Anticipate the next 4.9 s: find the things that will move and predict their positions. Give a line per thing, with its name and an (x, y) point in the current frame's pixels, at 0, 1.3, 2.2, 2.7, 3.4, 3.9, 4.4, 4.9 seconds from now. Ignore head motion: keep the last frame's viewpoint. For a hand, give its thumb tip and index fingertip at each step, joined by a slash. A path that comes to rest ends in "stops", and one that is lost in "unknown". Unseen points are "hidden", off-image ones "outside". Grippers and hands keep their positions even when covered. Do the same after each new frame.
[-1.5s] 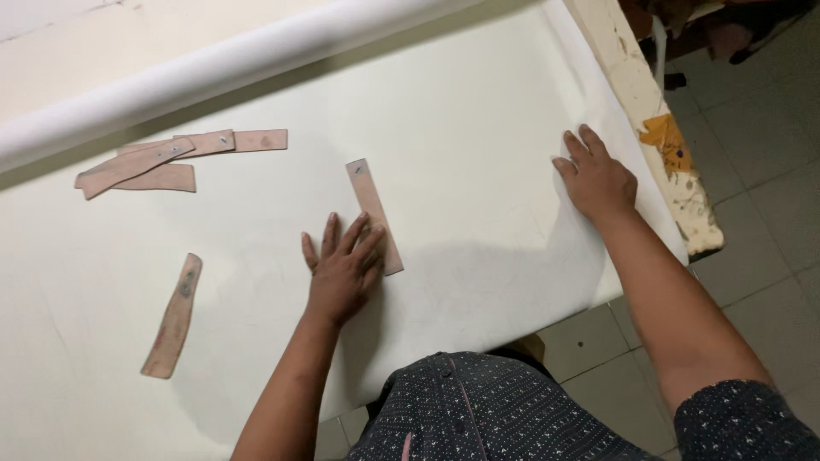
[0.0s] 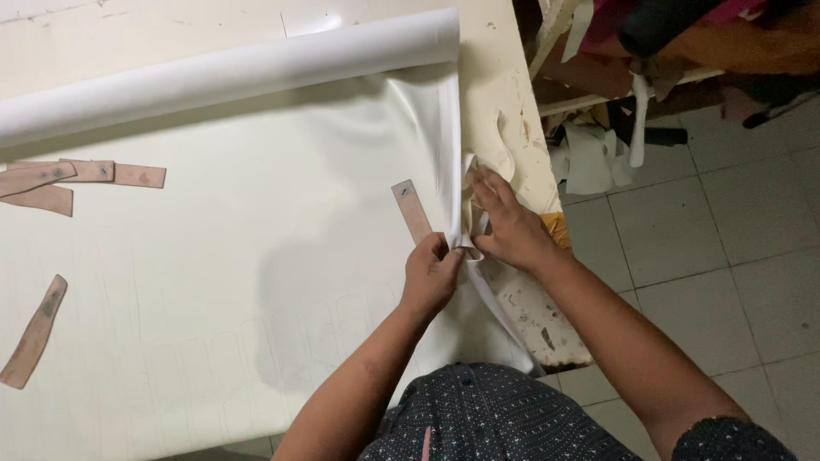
rectangular brown template strip: (420, 230) (436, 226) (462, 192) (464, 201) (459, 199) (460, 199) (467, 199) (473, 201)
thin marking pen: hidden hidden (501, 218) (503, 231) (497, 231) (495, 231) (506, 128) (472, 128)
large white sheet on a roll: (243, 256) (252, 271) stops
left hand: (460, 248)/(458, 247) (445, 252)/(435, 231) (470, 244)/(458, 189) (467, 250)/(457, 198) (462, 246)/(452, 196) (466, 251)/(456, 196) (470, 249)/(467, 186) (472, 251)/(473, 185)
right hand: (481, 238)/(475, 179) (639, 7)/outside (489, 226)/(481, 204) (491, 237)/(481, 215) (486, 237)/(474, 213) (487, 238)/(475, 213) (499, 123)/(494, 131) (461, 129)/(460, 133)

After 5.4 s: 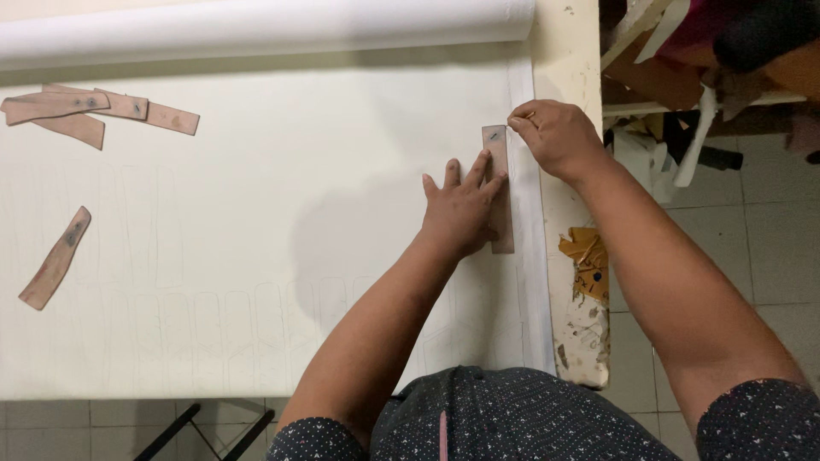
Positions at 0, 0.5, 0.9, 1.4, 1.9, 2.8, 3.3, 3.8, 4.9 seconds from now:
rectangular brown template strip: (498, 190) (499, 188) (499, 189) (503, 187) (503, 182) (498, 187) (475, 187) stops
thin marking pen: (523, 117) (532, 253) (516, 260) (505, 213) (503, 189) (517, 212) (509, 219) (506, 218) (503, 212)
left hand: (488, 242)/(502, 173) (489, 242)/(501, 173) (489, 237)/(501, 179) (494, 199)/(505, 180) (526, 244)/(527, 225) (492, 235)/(489, 191) (468, 232)/(466, 187) (468, 232)/(466, 187) (472, 243)/(475, 199)
right hand: (513, 119)/(514, 120) (527, 255)/(527, 249) (509, 262)/(507, 254) (503, 217)/(504, 209) (497, 196)/(499, 193) (511, 221)/(513, 198) (497, 221)/(490, 198) (497, 223)/(490, 198) (499, 213)/(490, 210)

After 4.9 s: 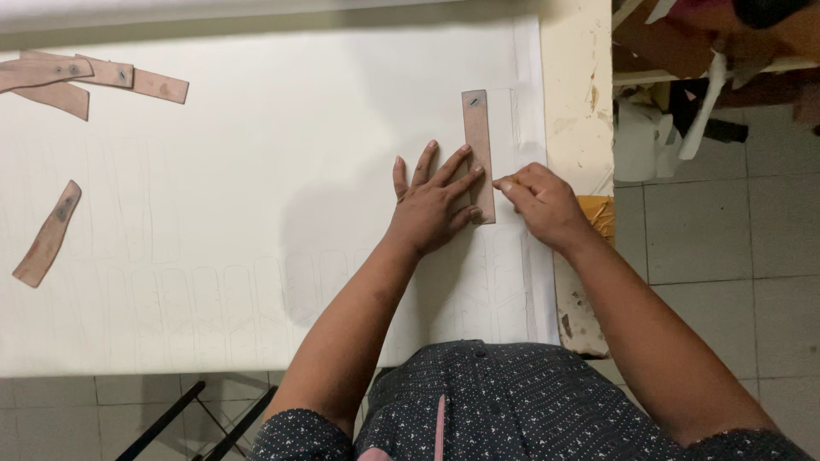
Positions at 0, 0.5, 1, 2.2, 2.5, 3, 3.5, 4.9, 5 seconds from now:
rectangular brown template strip: (479, 158) (479, 158) (480, 154) (482, 156) (482, 157) (459, 156) stops
thin marking pen: (509, 184) (509, 211) (512, 196) (471, 78) (496, 82) (520, 143) (499, 214) hidden hidden
left hand: (476, 216)/(480, 171) (475, 209)/(481, 171) (467, 207)/(479, 186) (507, 199)/(502, 204) (504, 199)/(498, 206) (458, 206)/(448, 171) (454, 208)/(444, 151) (460, 220)/(459, 169) (461, 220)/(460, 168)
right hand: (505, 185)/(495, 182) (503, 214)/(504, 211) (512, 195)/(512, 189) (467, 78)/(469, 81) (490, 74)/(498, 77) (505, 154)/(510, 139) (484, 218)/(478, 206) (474, 234)/(477, 194) (475, 234)/(477, 195)

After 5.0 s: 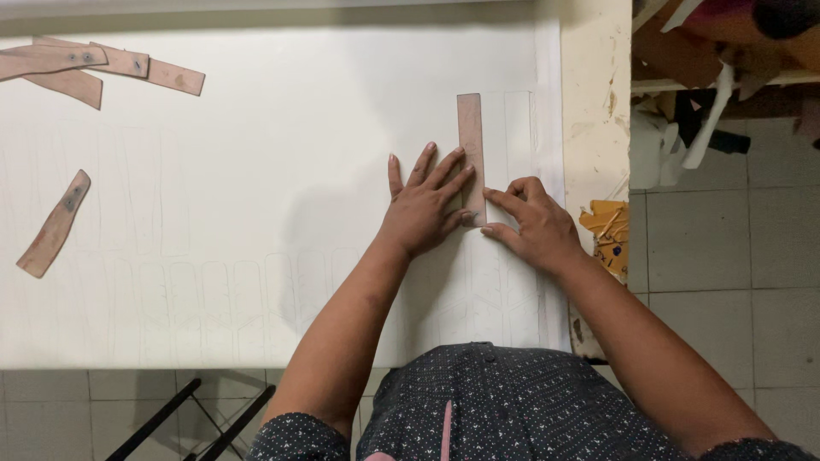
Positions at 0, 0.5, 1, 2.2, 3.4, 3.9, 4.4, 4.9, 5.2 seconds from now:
rectangular brown template strip: (471, 160) (470, 160) (468, 160) (472, 159) (443, 164) stops
thin marking pen: hidden (505, 222) (484, 231) (462, 117) hidden hidden hidden hidden hidden
left hand: (472, 220)/(472, 168) (470, 217)/(471, 173) (468, 219)/(469, 172) (501, 190)/(474, 151) (440, 205)/(429, 160) (436, 203)/(435, 155) stops
right hand: (485, 235)/(488, 195) (511, 215)/(504, 214) (491, 242)/(485, 232) (458, 125)/(466, 128) (464, 208)/(459, 175) (469, 202)/(455, 178) (466, 206)/(455, 178) (466, 207)/(457, 178) (474, 185)/(470, 171)

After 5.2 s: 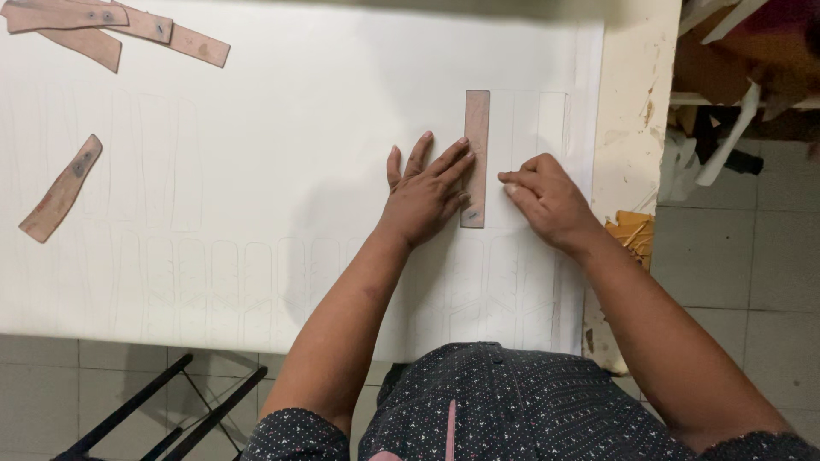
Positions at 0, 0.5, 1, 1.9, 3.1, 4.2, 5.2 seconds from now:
rectangular brown template strip: (475, 159) (475, 159) (475, 161) (477, 159) (473, 164) (455, 153) (454, 157)
thin marking pen: hidden (483, 230) (496, 226) (465, 172) (516, 202) hidden hidden
left hand: (466, 198)/(470, 155) (465, 198)/(470, 157) (461, 202)/(466, 164) (501, 226)/(502, 210) (446, 226)/(447, 196) (441, 217)/(442, 155) (439, 217)/(448, 162)
right hand: (505, 188)/(500, 173) (488, 235)/(484, 230) (500, 228)/(500, 225) (464, 179)/(466, 179) (503, 212)/(506, 180) (464, 206)/(469, 167) (475, 204)/(465, 177)

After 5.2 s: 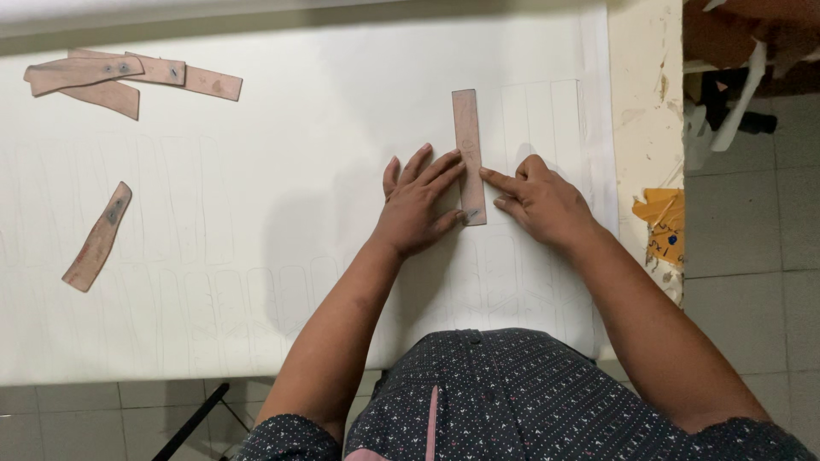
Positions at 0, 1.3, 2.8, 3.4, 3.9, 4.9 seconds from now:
rectangular brown template strip: (469, 158) (468, 159) (476, 162) (466, 161) (465, 162) (441, 166)
thin marking pen: hidden (495, 223) (470, 203) (459, 84) (495, 144) (478, 194)
left hand: (462, 219)/(463, 163) (465, 222)/(465, 175) (504, 255)/(505, 237) (490, 194)/(481, 182) (457, 205)/(460, 164) (437, 213)/(428, 159)
right hand: (496, 202)/(482, 176) (496, 217)/(492, 213) (461, 212)/(468, 211) (452, 84)/(456, 87) (501, 148)/(495, 145) (476, 194)/(460, 186)

